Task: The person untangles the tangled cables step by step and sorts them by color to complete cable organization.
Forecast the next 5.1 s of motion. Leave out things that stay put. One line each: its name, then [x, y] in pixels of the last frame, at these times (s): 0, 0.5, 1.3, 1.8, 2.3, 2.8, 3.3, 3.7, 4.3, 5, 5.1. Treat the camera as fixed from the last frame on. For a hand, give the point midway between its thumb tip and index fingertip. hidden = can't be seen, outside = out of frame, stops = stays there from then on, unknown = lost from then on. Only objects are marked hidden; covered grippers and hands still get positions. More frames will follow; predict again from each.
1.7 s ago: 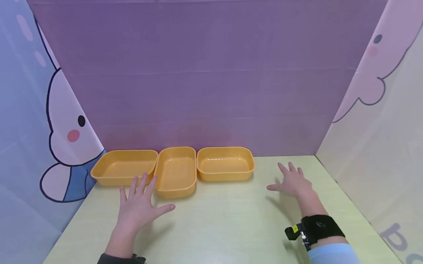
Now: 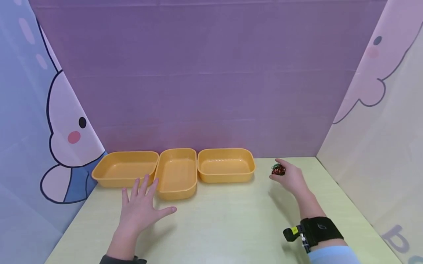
tangled bundle of colored cables: [278, 170] [267, 168] [257, 175] [236, 177] [235, 179] [227, 185] [221, 190] [220, 192] [222, 192] [230, 186] [232, 185]
right hand: [267, 165] [257, 162] [248, 170] [229, 173] [227, 176] [220, 181] [214, 186] [213, 189] [214, 189] [222, 184] [223, 183]

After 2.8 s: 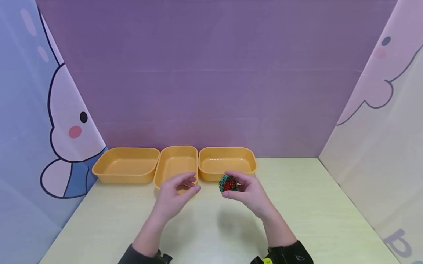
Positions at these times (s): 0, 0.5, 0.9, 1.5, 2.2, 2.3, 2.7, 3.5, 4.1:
tangled bundle of colored cables: [229, 184] [222, 189] [221, 191] [223, 191] [231, 186] [233, 185] [234, 184] [240, 182] [249, 178]
thin green cable: hidden hidden [214, 189] [212, 190] [210, 184] [210, 184] [208, 183] [205, 179] [203, 173]
thin black cable: hidden hidden hidden hidden [216, 179] [217, 179] [217, 179] [222, 178] [232, 174]
left hand: [197, 179] [212, 186] [212, 188] [208, 189] [199, 185] [198, 184] [193, 182] [186, 177] [170, 172]
right hand: [222, 180] [215, 186] [214, 188] [215, 188] [223, 183] [224, 183] [226, 183] [232, 179] [242, 176]

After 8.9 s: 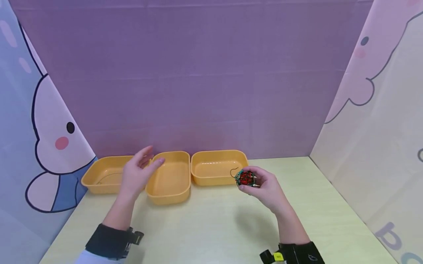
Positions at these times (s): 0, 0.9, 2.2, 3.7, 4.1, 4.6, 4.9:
tangled bundle of colored cables: hidden [243, 179] [230, 187] [234, 186] stops
thin black cable: hidden [228, 174] [216, 182] [209, 182] [208, 180] [206, 179] [204, 179]

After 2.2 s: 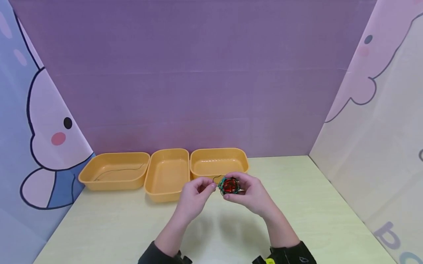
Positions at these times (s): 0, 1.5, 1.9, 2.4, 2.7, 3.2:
tangled bundle of colored cables: [230, 186] [234, 185] [236, 184] [236, 184] [236, 184] [245, 180]
thin black cable: [215, 180] [208, 180] [207, 179] [205, 178] [204, 177] [195, 173]
left hand: [214, 182] [197, 176] [191, 175] [186, 174] [184, 173] [164, 166]
right hand: [222, 185] [226, 183] [227, 183] [228, 183] [228, 183] [236, 179]

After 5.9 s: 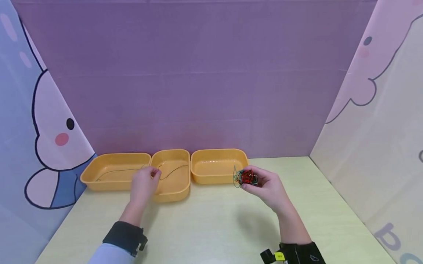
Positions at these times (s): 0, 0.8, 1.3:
left hand: [160, 170] [163, 174] [166, 161]

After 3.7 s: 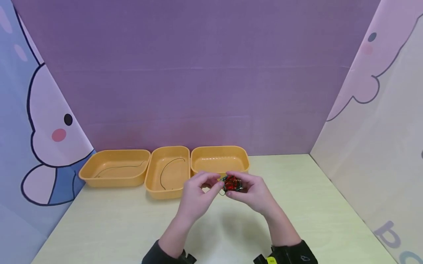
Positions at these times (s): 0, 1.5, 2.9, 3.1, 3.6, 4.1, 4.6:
thin red cable: hidden [221, 186] [211, 177] [211, 176] [212, 178] [213, 180] hidden
left hand: [220, 177] [217, 180] [202, 173] [201, 173] [203, 175] [205, 176] unknown

